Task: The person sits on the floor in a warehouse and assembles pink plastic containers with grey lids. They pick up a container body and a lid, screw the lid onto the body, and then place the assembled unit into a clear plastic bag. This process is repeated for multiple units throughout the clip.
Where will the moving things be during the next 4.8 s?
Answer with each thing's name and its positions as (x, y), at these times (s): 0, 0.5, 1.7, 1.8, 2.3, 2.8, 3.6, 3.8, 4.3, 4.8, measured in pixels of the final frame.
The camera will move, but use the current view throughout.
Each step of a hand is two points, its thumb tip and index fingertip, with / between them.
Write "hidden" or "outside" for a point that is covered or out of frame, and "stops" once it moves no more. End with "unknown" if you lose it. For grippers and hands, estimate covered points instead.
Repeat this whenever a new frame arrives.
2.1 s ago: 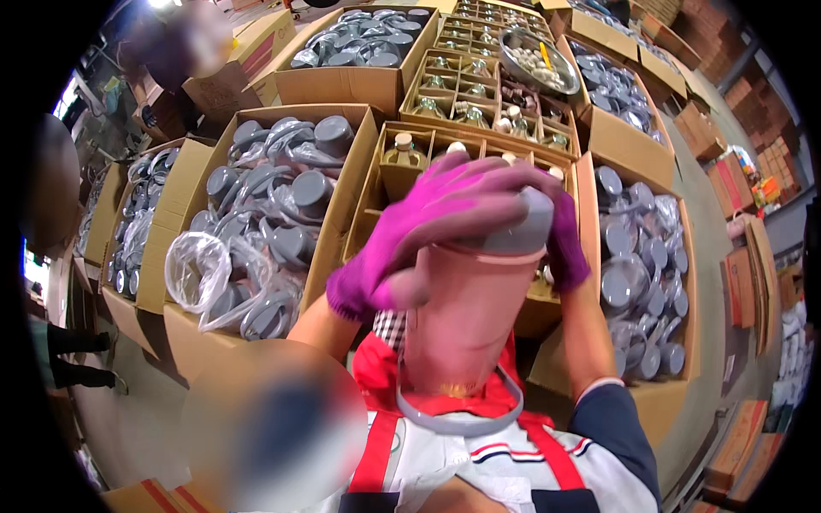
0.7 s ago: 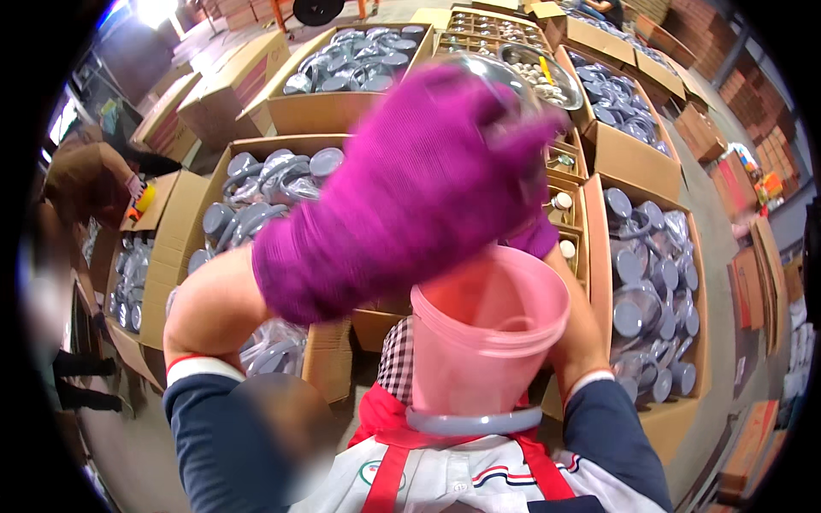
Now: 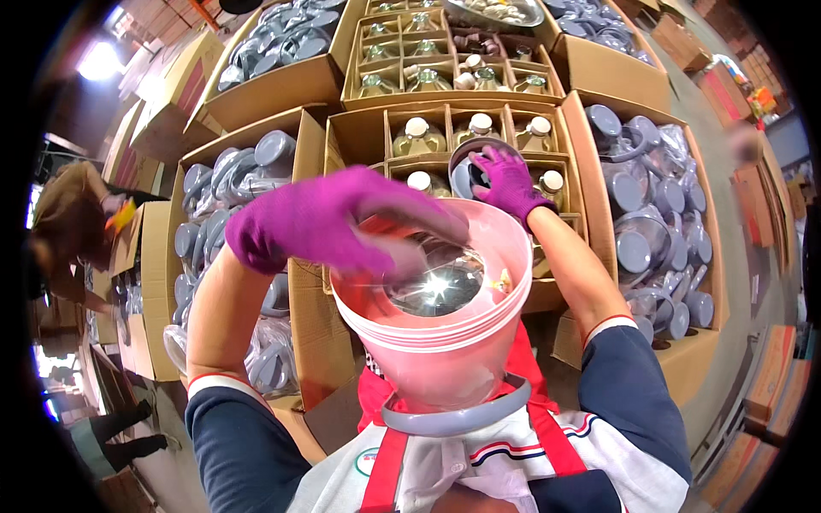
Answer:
pink plastic flask body with grey handle: (439, 331) (439, 331) (446, 371) (443, 367) (430, 367) (450, 349) (469, 322) (468, 329) (460, 332) (469, 363)
round grey screw lid: (472, 167) (492, 102) (441, 285) (435, 290) (401, 294) (427, 264) (491, 236) (492, 248) (460, 247) (532, 267)
left hand: (410, 255)/(444, 192) (426, 192)/(429, 64) (444, 374)/(428, 243) (442, 366)/(428, 254) (405, 322)/(366, 231) (299, 255)/(330, 180) (380, 158)/(423, 196) (370, 161)/(428, 198) (315, 222)/(407, 204) (497, 307)/(521, 250)
right hand: (473, 182)/(478, 145) (478, 122)/(461, 78) (521, 291)/(459, 208) (507, 297)/(461, 218) (422, 318)/(424, 233) (480, 335)/(488, 200) (548, 170)/(504, 183) (540, 166)/(498, 179) (532, 162)/(483, 172) (568, 147)/(492, 164)

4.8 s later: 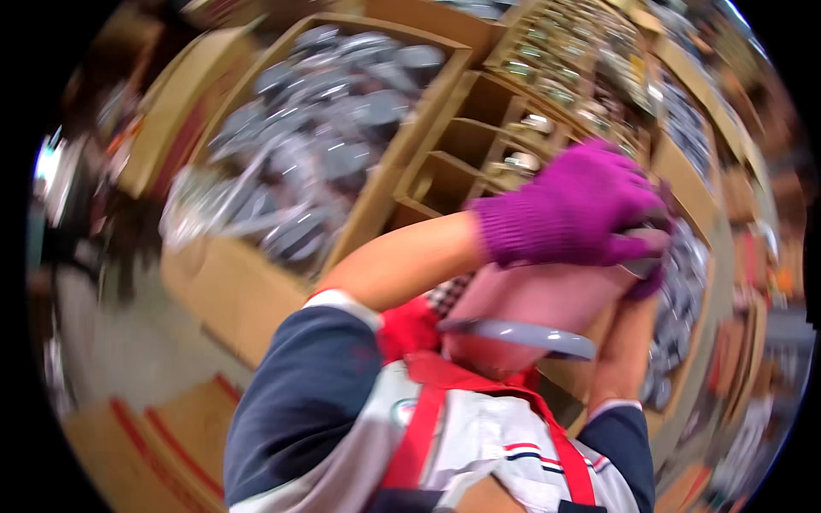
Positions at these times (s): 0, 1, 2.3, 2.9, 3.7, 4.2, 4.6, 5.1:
pink plastic flask body with grey handle: (532, 308) (526, 262) (285, 143) (227, 167) hidden hidden hidden hidden
round grey screw lid: (635, 244) (588, 191) (170, 109) hidden hidden hidden hidden hidden
clear plastic bag: (195, 208) (453, 42) (346, 149) (229, 177) hidden hidden hidden hidden
pink plastic flask body with grey handle: hidden hidden hidden hidden (259, 129) (368, 163) (498, 295) (554, 272)
round grey screw lid: hidden hidden hidden hidden hidden hidden (543, 195) (620, 198)
left hand: (639, 240)/(655, 220) (531, 121)/(533, 112) (360, 220)/(321, 183) (305, 142)/(286, 134) (244, 120)/(235, 117) (201, 409)/(178, 387) (552, 271)/(574, 204) (612, 178)/(628, 158)
right hand: (672, 195)/(627, 177) (638, 135)/(605, 122) (436, 344)/(437, 336) (280, 136)/(279, 132) (533, 247)/(530, 221) (553, 119)/(533, 108) (606, 205)/(580, 181) (659, 197)/(616, 167)

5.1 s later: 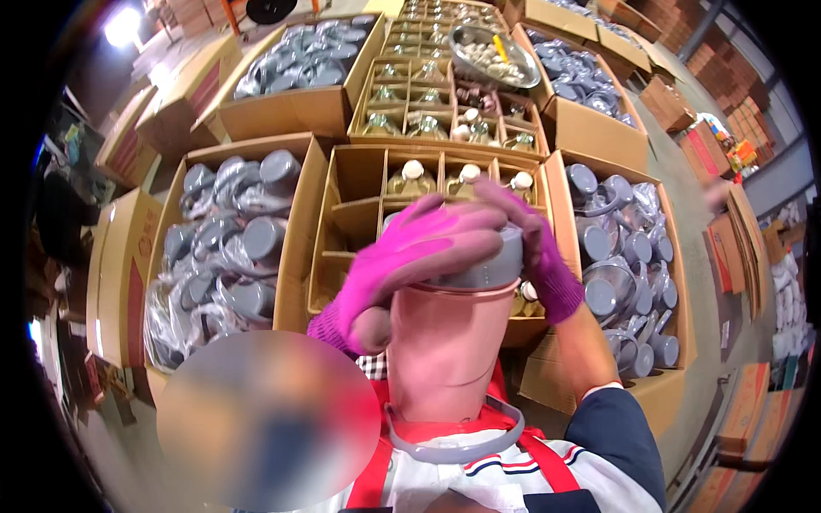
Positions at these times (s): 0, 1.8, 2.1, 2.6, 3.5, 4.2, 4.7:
pink plastic flask body with grey handle: (449, 346) (430, 351) (430, 351) (430, 351) (424, 367) (424, 386) (423, 376)
round grey screw lid: (468, 256) (488, 219) (448, 201) (549, 156) (455, 255) (467, 264) (456, 280)
silvered glass flask liner: hidden (463, 274) (443, 285) (443, 285) (443, 285) hidden hidden
left hand: (384, 295)/(460, 203) (462, 273)/(476, 230) (432, 151)/(441, 118) (452, 212)/(487, 124) (443, 309)/(435, 210) (454, 325)/(440, 242) (447, 350)/(442, 258)
right hand: (530, 217)/(475, 200) (504, 198)/(494, 183) (456, 193)/(454, 174) (502, 167)/(479, 165) (547, 235)/(488, 207) (541, 231)/(473, 224) (528, 277)/(487, 240)

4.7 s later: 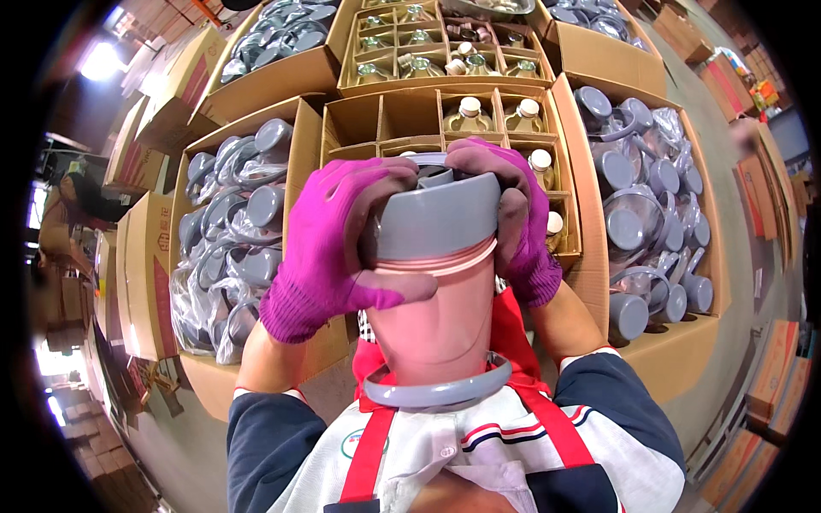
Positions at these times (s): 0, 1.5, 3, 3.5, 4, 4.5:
pink plastic flask body with grey handle: (434, 321) (435, 288) (447, 250) (476, 249) (234, 197) (230, 291)
round grey screw lid: (430, 209) (384, 221) (388, 169) hidden hidden hidden
clear plastic bag: hidden hidden (407, 240) (357, 259) (242, 243) (222, 343)
left hand: (430, 292)/(407, 186) (314, 232)/(338, 187) (368, 347)/(365, 328) (354, 261)/(344, 264) (202, 322)/(188, 327) (208, 339)/(198, 334)
right hand: (515, 198)/(468, 161) (503, 148)/(439, 147) (473, 314)/(471, 278) (495, 412)/(501, 398) (270, 208)/(291, 197) (173, 231)/(183, 220)

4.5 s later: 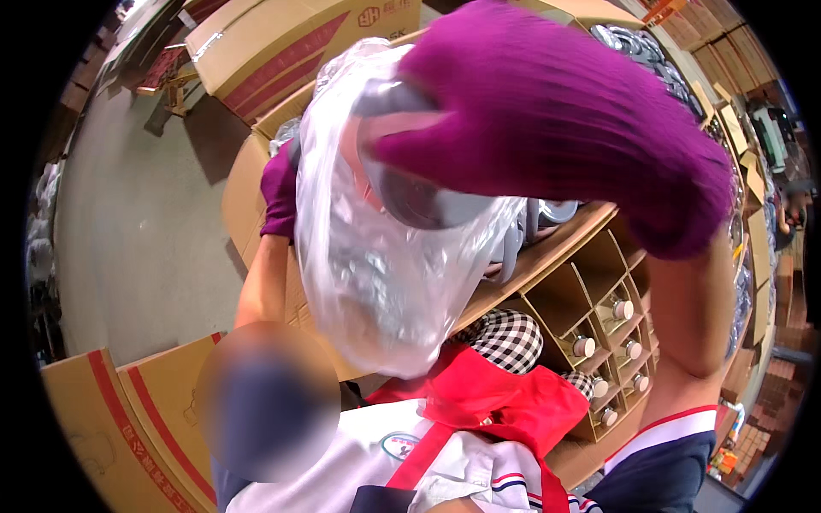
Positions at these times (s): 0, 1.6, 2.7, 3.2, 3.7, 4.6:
pink plastic flask body with grey handle: hidden (579, 350) (539, 457) (574, 418) stops
round grey screw lid: hidden (686, 365) (672, 413) (683, 369) (647, 368) (640, 358)
silvered glass flask liner: hidden hidden hidden hidden (669, 358) (648, 442)
clear plastic bag: hidden (674, 277) hidden (489, 440) stops
left hand: (302, 156)/(299, 137) (671, 281)/(671, 266) (688, 432)/(710, 391) (690, 339)/(693, 324) (690, 346)/(710, 346) (676, 429)/(682, 423)
right hand: (542, 109)/(541, 109) outside/(497, 500) (680, 420)/(690, 393) (680, 375)/(688, 363) (666, 381)/(676, 374) (625, 357)/(644, 342)

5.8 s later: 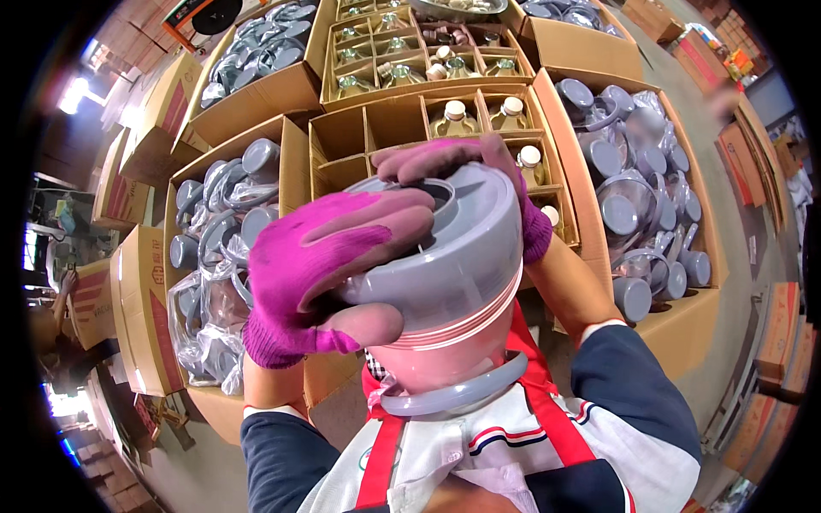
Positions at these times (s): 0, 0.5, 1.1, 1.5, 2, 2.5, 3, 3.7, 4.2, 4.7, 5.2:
pink plastic flask body with grey handle: (449, 353) (442, 345) (452, 359) (444, 336) (448, 306) (447, 320) (431, 326) (494, 457) (519, 370) (473, 365) (455, 320)
round grey screw lid: (430, 244) (429, 244) (433, 226) (433, 238) (388, 272) (396, 266) (375, 258) (585, 474) (644, 320) (578, 293) (468, 220)
clear plastic bag: (390, 400) (390, 400) (390, 400) (390, 400) (390, 400) (390, 400) (390, 400) (390, 400) (390, 400) (370, 200) (465, 191)
left hand: (413, 359)/(413, 221) (417, 357)/(383, 206) (451, 357)/(401, 217) (364, 341)/(378, 139) (316, 288)/(350, 166) (322, 267)/(342, 177) (314, 292)/(364, 191) outside/(567, 512) (414, 341)/(375, 281) (302, 60)/(314, 41) (375, 337)/(373, 319)
right hand: (502, 117)/(402, 175) (551, 198)/(451, 139) (531, 163)/(421, 151) (598, 122)/(484, 92) (541, 154)/(440, 144) (560, 141)/(407, 156) (474, 138)/(399, 166) (627, 374)/(638, 356) (660, 295)/(673, 286) (426, 112)/(400, 117) (512, 283)/(505, 275)

